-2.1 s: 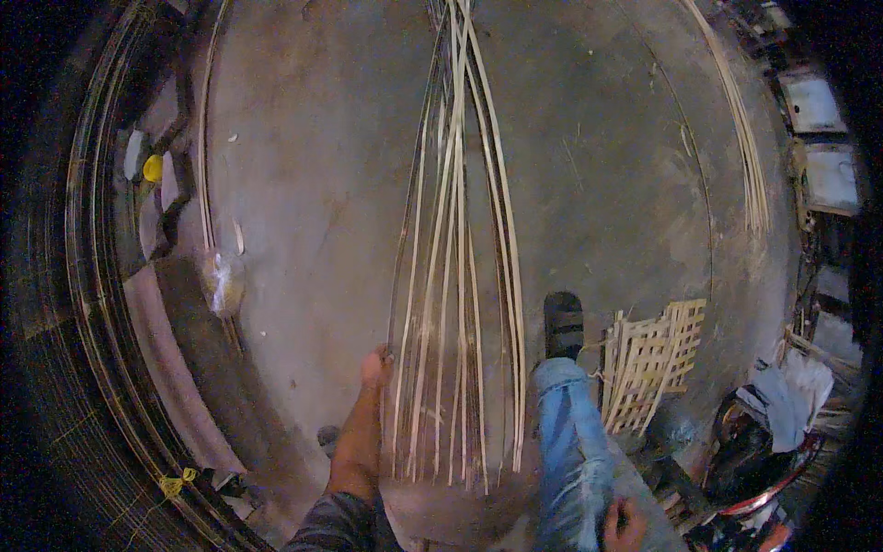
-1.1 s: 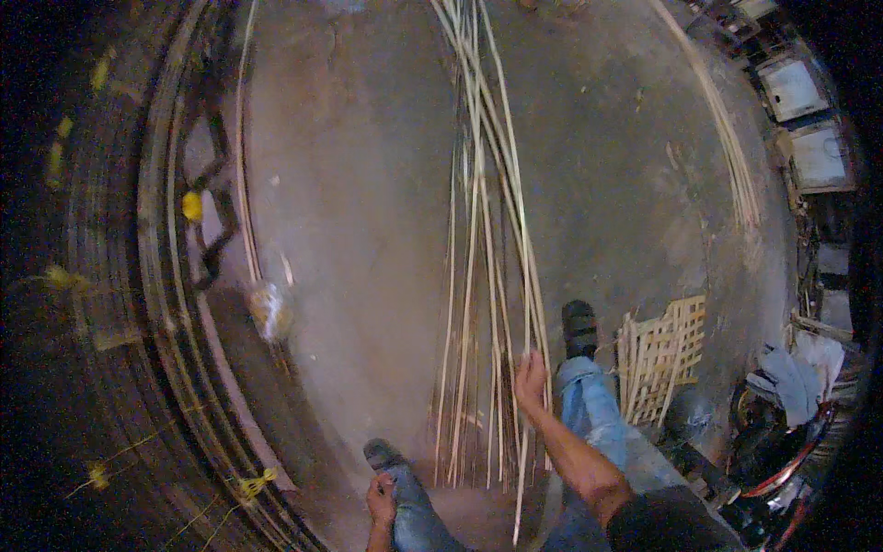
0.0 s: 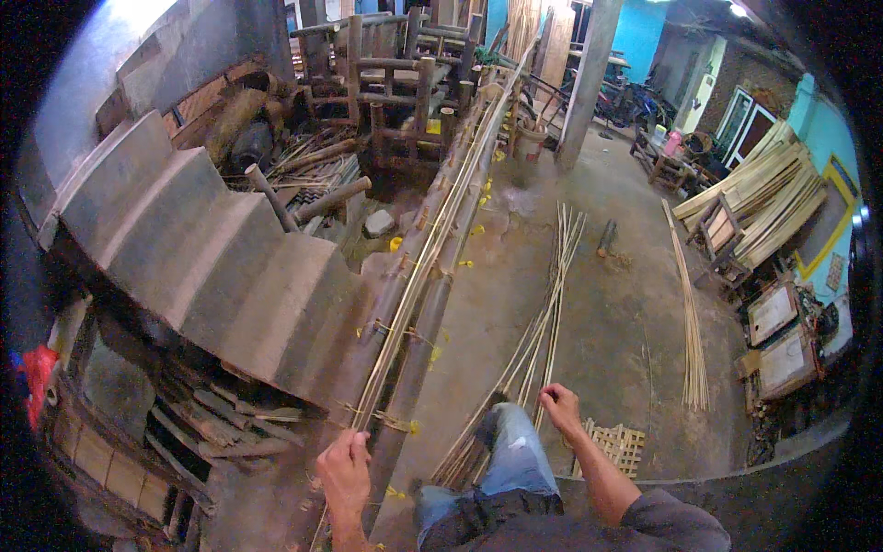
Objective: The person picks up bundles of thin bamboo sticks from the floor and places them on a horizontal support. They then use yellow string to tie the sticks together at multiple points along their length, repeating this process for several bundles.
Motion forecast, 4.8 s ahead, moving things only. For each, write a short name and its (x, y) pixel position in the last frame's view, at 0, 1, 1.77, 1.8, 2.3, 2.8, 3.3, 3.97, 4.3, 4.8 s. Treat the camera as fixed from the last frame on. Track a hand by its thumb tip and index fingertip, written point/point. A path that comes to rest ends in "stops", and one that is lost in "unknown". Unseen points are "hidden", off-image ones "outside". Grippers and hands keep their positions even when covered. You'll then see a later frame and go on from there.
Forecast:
long thin bamboo stick: (418, 283) (387, 276) (387, 276) (387, 276) (491, 103) (512, 77) (492, 96) (490, 108) stops
yellow string bundle: hidden hidden (508, 129) (508, 129) (508, 129) (508, 129) (508, 129) (508, 129) (496, 125) (477, 117)
left hand: (361, 435)/(363, 437) (490, 273)/(483, 281) (579, 89)/(583, 87) (573, 90)/(579, 87) (488, 111)/(483, 105) (521, 70)/(512, 68) (491, 96)/(489, 104) (489, 110)/(487, 111) (495, 111)/(492, 113) (496, 113)/(493, 114)
right hand: (543, 395)/(543, 393) (529, 355)/(532, 361) (573, 250)/(573, 257) (575, 254)/(575, 261) (504, 96)/(497, 101) (525, 55)/(518, 55) (493, 81)/(494, 85) (536, 137)/(532, 141) (516, 130)/(512, 134) (470, 106)/(469, 108)

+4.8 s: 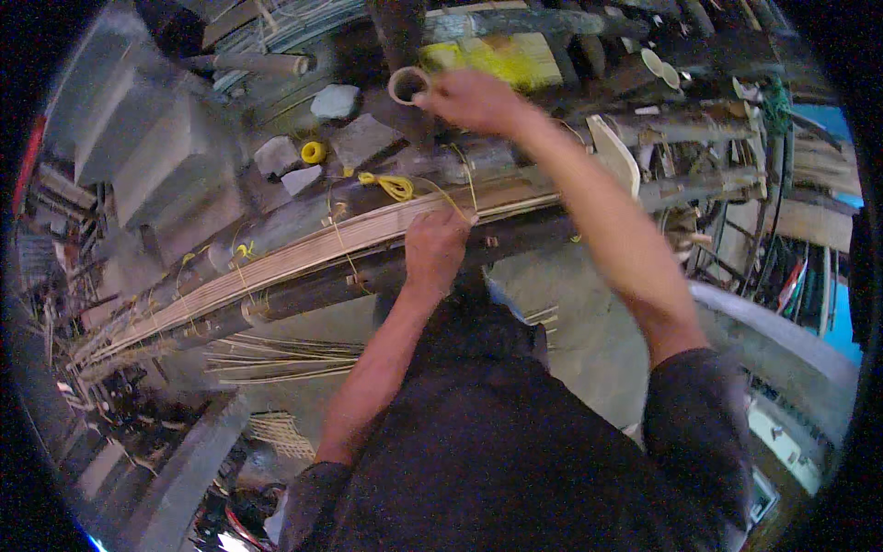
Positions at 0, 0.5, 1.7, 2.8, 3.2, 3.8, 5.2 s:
long thin bamboo stick: (373, 243) (427, 217) (484, 209) (369, 224) (369, 224) (292, 255) (218, 289)
yellow string bundle: (390, 185) (462, 112) hidden hidden (320, 186) hidden hidden
yellow string bundle: hidden hidden (487, 132) (537, 77) (540, 113) stops
yellow string bundle: hidden hidden hidden (774, 204) (532, 371) hidden hidden
left hand: (467, 220)/(462, 213) (472, 141)/(480, 155) (580, 192)/(567, 191) (491, 97)/(482, 91) (257, 194)/(262, 177) (368, 239)/(361, 231) (263, 280)/(263, 272)
right hand: (422, 136)/(431, 131) (430, 311)/(436, 306) (552, 107)/(555, 107) (762, 416)/(744, 406) (428, 354)/(446, 306) (329, 159)/(371, 143) (147, 262)/(149, 246)

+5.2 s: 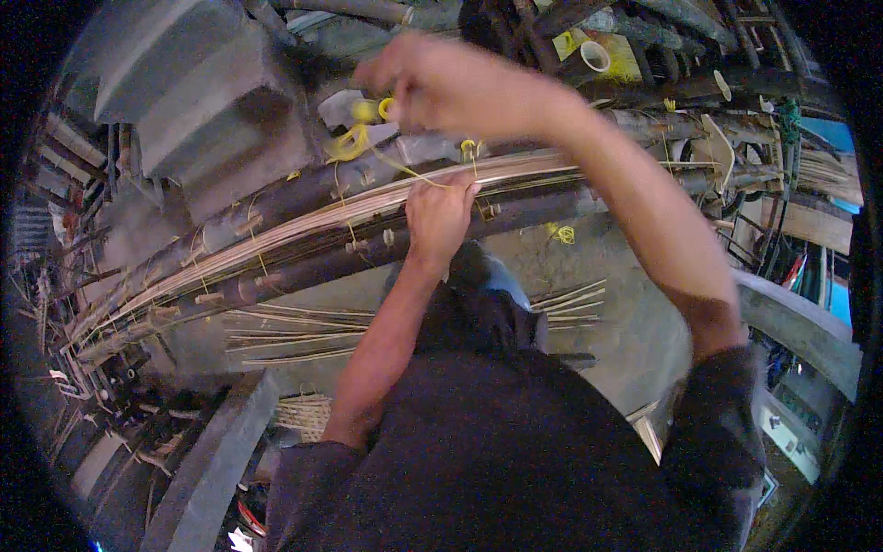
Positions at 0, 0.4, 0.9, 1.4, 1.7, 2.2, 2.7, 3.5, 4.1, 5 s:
long thin bamboo stick: (393, 201) (385, 207) (384, 203) (311, 229) (328, 216) (315, 216) (352, 216) (352, 216) (356, 203) (326, 203)
yellow string bundle: (350, 141) (409, 95) (461, 62) (454, 107) (454, 107) (454, 107) (454, 107) hidden hidden hidden
yellow string bundle: hidden hidden hidden hidden (357, 139) (293, 115) (328, 176) (394, 281) (394, 281) hidden
left hand: (477, 193)/(469, 187) (467, 193)/(456, 189) (430, 82)/(418, 87) (352, 220)/(349, 209) (371, 219)/(365, 213) (346, 219)/(344, 195) (339, 199)/(352, 195) (273, 176)/(276, 163) (289, 242)/(285, 240) (287, 244)/(286, 246)
right hand: (393, 104)/(380, 91) (476, 265)/(470, 264) (479, 304)/(452, 273) (289, 224)/(301, 223) (340, 99)/(347, 114) (335, 156)/(350, 155) (330, 302)/(338, 296) (338, 371)/(342, 350) (270, 148)/(283, 138) (324, 136)/(326, 131)

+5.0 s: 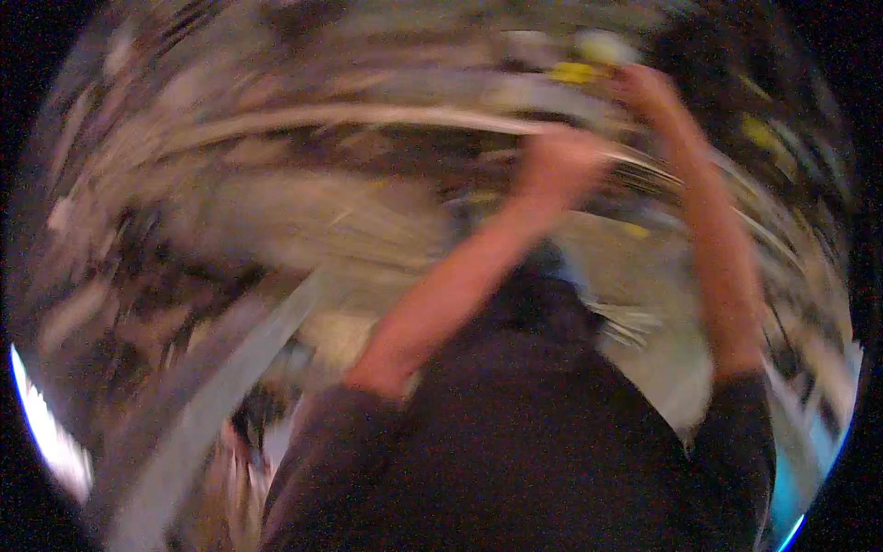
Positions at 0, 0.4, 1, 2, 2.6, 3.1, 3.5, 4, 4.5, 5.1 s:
long thin bamboo stick: (510, 127) (525, 115) (550, 145) (536, 133) (464, 130) (494, 141) (494, 141) (494, 141) (438, 131) (430, 139)
yellow string bundle: hidden hidden (592, 86) (592, 86) (592, 86) (578, 28) hidden hidden hidden hidden
yellow string bundle: (573, 72) (616, 60) (595, 62) (597, 67) (593, 177) (546, 236) (592, 233) hidden hidden hidden
yellow string bundle: hidden hidden hidden hidden hidden hidden hidden hidden (432, 34) outside
left hand: (593, 164)/(586, 164) (616, 161)/(608, 162) (605, 156)/(594, 145) (607, 163)/(599, 156) (592, 156)/(584, 149) (616, 65)/(601, 75) (606, 170)/(602, 148) (440, 18)/(446, 25) (507, 127)/(501, 120) (537, 50)/(526, 73)
right hand: (608, 78)/(604, 73) (633, 66)/(627, 73) (600, 64)/(596, 69) (610, 69)/(606, 71) (620, 131)/(610, 150) (595, 226)/(591, 220) (572, 273)/(562, 280) (560, 223)/(550, 233) (451, 14)/(451, 12) (427, 238)/(431, 236)

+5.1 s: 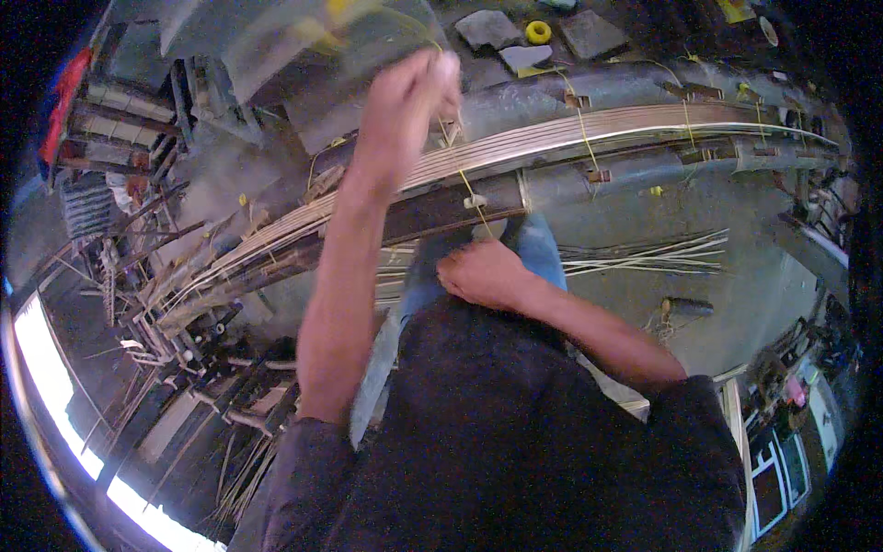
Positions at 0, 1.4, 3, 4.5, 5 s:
long thin bamboo stick: (435, 168) (435, 168) (413, 172) (431, 153) (412, 149)
yellow string bundle: (324, 28) hidden (396, 116) hidden hidden
yellow string bundle: hidden (305, 154) (332, 138) stops
left hand: (448, 77)/(455, 100) (311, 205)/(326, 209) (207, 278)/(216, 274) (221, 291)/(223, 281) (256, 250)/(255, 230)
right hand: (456, 278)/(461, 273) (356, 305)/(353, 294) (441, 151)/(455, 145) (414, 170)/(429, 169) (325, 337)/(333, 325)

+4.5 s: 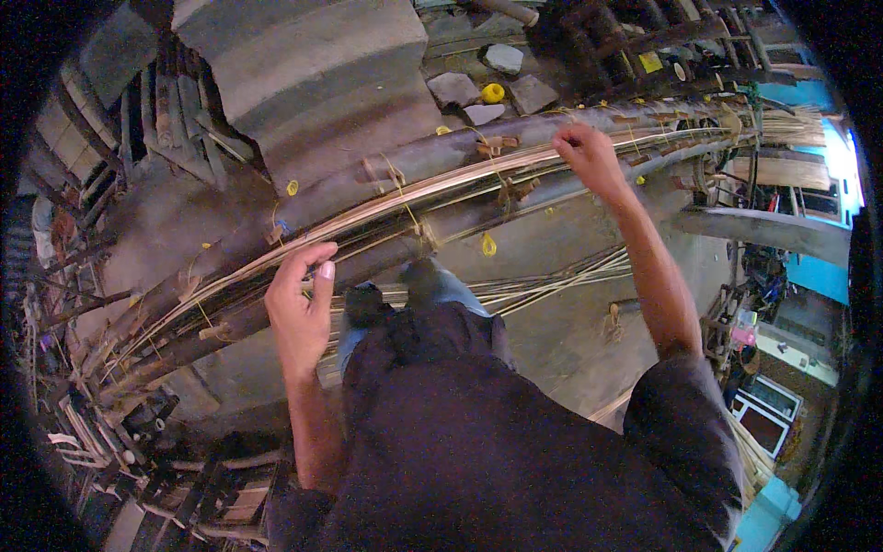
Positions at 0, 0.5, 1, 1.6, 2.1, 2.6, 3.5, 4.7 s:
long thin bamboo stick: (441, 186) (420, 184) (353, 208) (395, 208) (395, 214) (395, 214) (395, 214) (338, 226)
yellow string bundle: hidden hidden hidden hidden hidden (307, 312) (243, 189) (286, 221)
yellow string bundle: (292, 188) (292, 188) (292, 188) (292, 188) hidden hidden (299, 385) (357, 300)
left hand: (325, 263)/(326, 249) (396, 206)/(394, 184) (407, 207)/(399, 194) (405, 194)/(406, 202) (384, 197)/(371, 183) (262, 205)/(265, 197) (261, 215)/(277, 231) (217, 290)/(214, 286)
right hand: (554, 154)/(562, 155) (468, 321)/(454, 316) (294, 194)/(316, 175) (385, 306)/(393, 303) (414, 479)/(379, 461) (326, 321)/(323, 318) (299, 339)/(292, 328) (176, 216)/(187, 230)

